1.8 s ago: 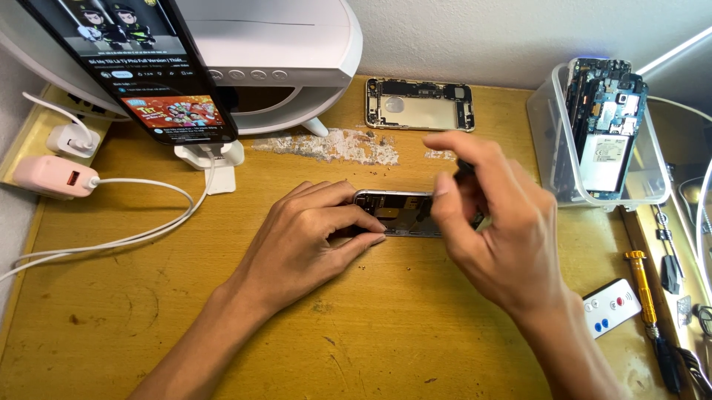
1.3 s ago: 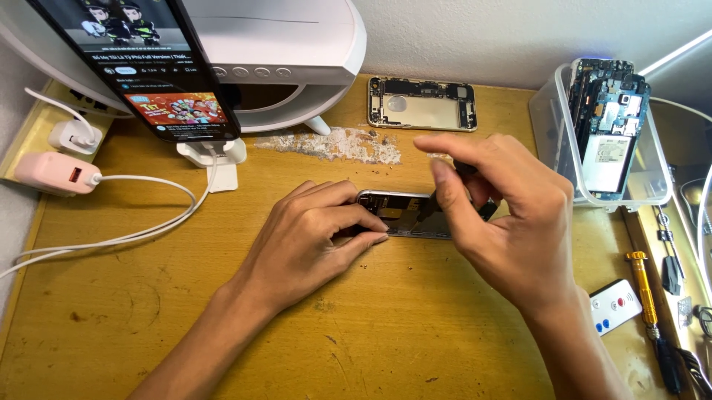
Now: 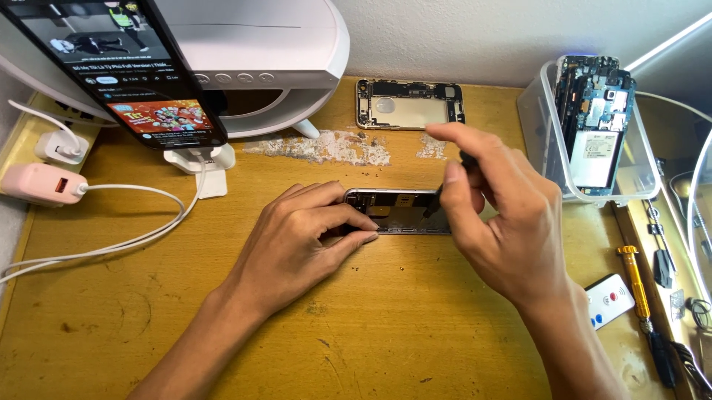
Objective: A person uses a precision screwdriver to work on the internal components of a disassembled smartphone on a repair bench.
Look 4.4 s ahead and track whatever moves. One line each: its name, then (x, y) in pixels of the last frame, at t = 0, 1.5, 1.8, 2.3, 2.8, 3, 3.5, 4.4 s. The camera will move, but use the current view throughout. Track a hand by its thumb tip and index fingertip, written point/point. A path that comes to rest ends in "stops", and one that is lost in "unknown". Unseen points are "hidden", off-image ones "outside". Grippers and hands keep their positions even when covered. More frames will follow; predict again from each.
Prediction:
black precision screwdriver: (437, 200) (445, 194) (444, 195) (450, 196) (448, 217) (438, 221) (439, 210) (440, 206)
right hand: (452, 169)/(434, 133) (421, 194)/(425, 157) (422, 203)/(420, 158) (428, 197)/(434, 153) (421, 221)/(430, 176) (415, 225)/(419, 184) (413, 208)/(446, 171) (409, 208)/(450, 169)

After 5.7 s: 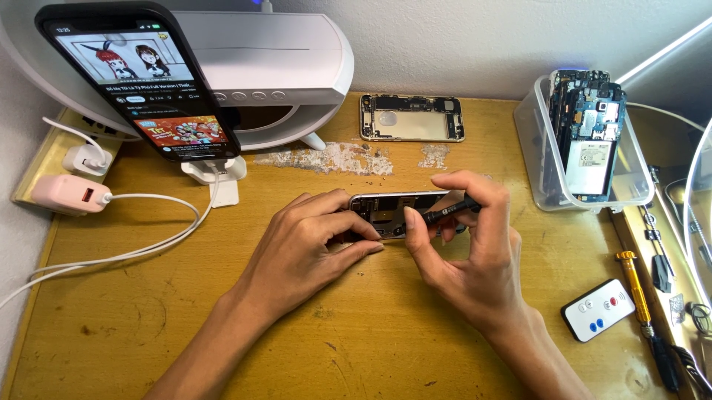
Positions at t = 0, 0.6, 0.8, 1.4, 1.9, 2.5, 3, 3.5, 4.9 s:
black precision screwdriver: (436, 216) (442, 212) (444, 212) (446, 210) (447, 209) (447, 209) (446, 210) (444, 211) (427, 181)
right hand: (408, 215)/(443, 184) (419, 208)/(451, 180) (424, 206)/(453, 178) (425, 206)/(455, 178) (425, 205)/(455, 179) (426, 204)/(456, 178) (425, 205)/(456, 179) (424, 205)/(446, 183) (409, 182)/(389, 152)

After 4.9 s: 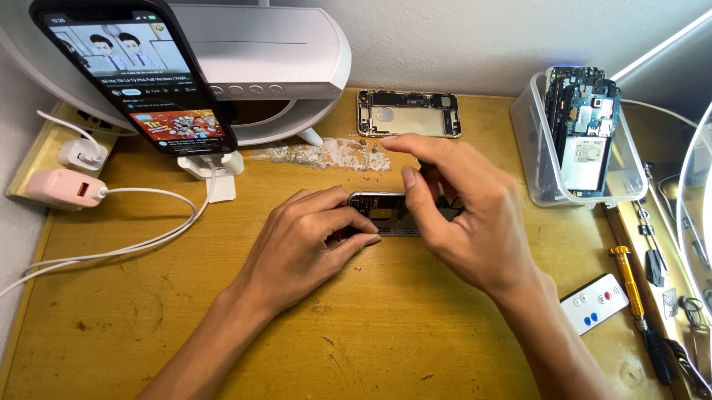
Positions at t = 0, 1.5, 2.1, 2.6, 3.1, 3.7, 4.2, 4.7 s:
opened silver phone chassis: (403, 214) (411, 201) stops
black precision screwdriver: (425, 174) (429, 213) (429, 214) (427, 212) stops
left hand: (374, 238)/(369, 232) (377, 240)/(367, 234) (379, 241)/(349, 229) (362, 238)/(346, 227) stops
right hand: (407, 176)/(388, 146) (402, 210)/(442, 181) (404, 209)/(447, 182) (404, 206)/(444, 180) (400, 207)/(437, 180) (394, 209)/(428, 182) (396, 211)/(432, 182) (397, 208)/(436, 179)

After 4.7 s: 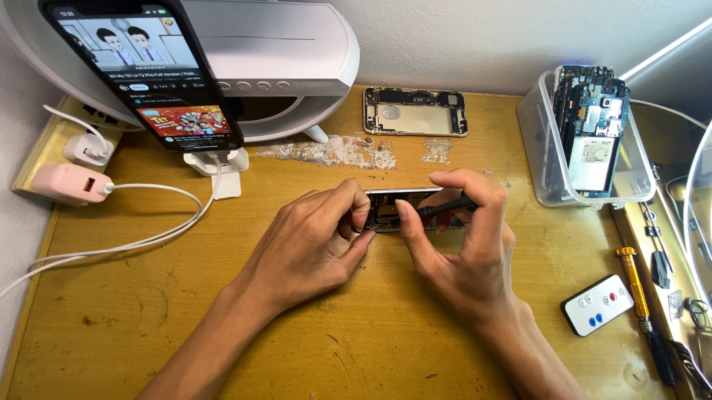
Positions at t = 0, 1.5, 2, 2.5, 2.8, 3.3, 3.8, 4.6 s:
opened silver phone chassis: (419, 202) (419, 218) (419, 213) (389, 215) (385, 215) (387, 218) (390, 215) (414, 218)
black precision screwdriver: (428, 211) (411, 199) (399, 179) (411, 171) (407, 173) (406, 181) (417, 182) (562, 209)
left hand: (364, 237)/(352, 228) (362, 243)/(355, 230) (359, 241)/(354, 231) (359, 243)/(354, 233) (359, 243)/(354, 232) (359, 244)/(354, 232) (362, 244)/(355, 232) (376, 257)/(384, 186)
right hand: (403, 207)/(443, 178) (388, 201)/(398, 168) (381, 174)/(362, 143) (393, 165)/(374, 143) (395, 172)/(368, 143) (371, 174)/(364, 146) (395, 177)/(376, 153) (621, 179)/(606, 157)

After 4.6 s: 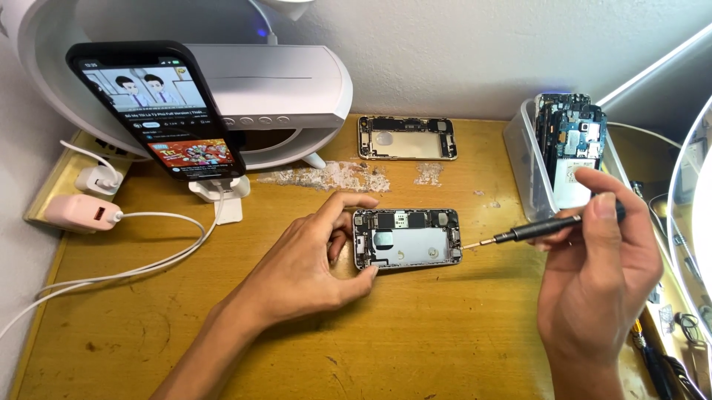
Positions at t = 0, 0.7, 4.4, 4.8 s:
black precision screwdriver: (545, 228) (545, 251) (436, 319) (429, 312)
left hand: (372, 277)/(378, 209) (393, 283)/(380, 215) (432, 359)/(423, 330) (362, 336)/(361, 324)
right hand: (596, 199)/(582, 179) (601, 221)/(586, 199) (412, 306)/(457, 267) (407, 311)/(469, 250)

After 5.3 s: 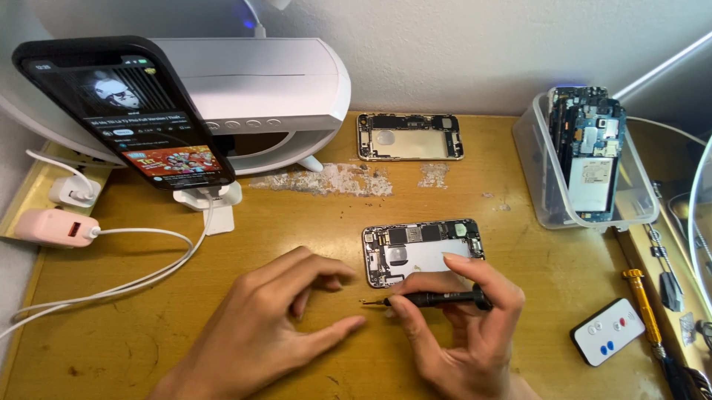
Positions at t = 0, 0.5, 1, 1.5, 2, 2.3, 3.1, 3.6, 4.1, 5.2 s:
left hand: (363, 328)/(354, 283) (361, 311)/(353, 287) (356, 306)/(351, 298) (356, 304)/(349, 301) (357, 305)/(350, 300) (356, 306)/(349, 301) (354, 303)/(346, 302) (355, 304)/(346, 303) (355, 305)/(348, 303) (354, 304)/(350, 299)
right hand: (394, 302)/(453, 264) (388, 297)/(436, 271) (401, 296)/(458, 258) (399, 296)/(455, 254) (395, 298)/(452, 260) (396, 297)/(451, 258) (396, 295)/(452, 256) (394, 296)/(448, 255) (394, 298)/(449, 256) (390, 301)/(444, 267)

